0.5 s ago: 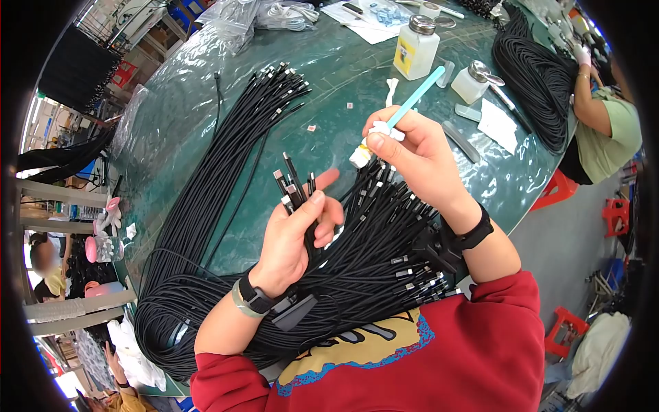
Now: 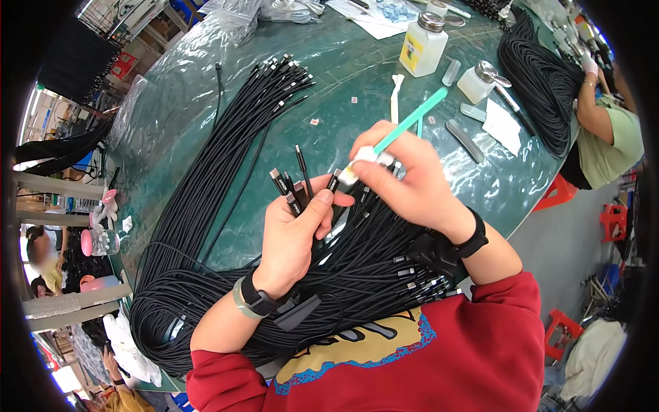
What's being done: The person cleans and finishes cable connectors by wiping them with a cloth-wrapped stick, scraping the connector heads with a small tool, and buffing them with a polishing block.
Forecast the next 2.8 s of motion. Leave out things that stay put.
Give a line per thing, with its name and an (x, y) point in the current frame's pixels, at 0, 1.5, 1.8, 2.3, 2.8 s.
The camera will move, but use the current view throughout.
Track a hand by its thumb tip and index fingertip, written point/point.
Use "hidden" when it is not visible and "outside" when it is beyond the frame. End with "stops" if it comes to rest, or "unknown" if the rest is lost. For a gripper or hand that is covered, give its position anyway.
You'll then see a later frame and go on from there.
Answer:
teal stick wrapped with white cloth: (396, 133) (406, 120) (379, 150) (387, 133) (396, 134)
right hand: (359, 166)/(358, 154) (370, 148)/(371, 139) (348, 174)/(346, 165) (354, 161)/(352, 150) (358, 163)/(357, 155)

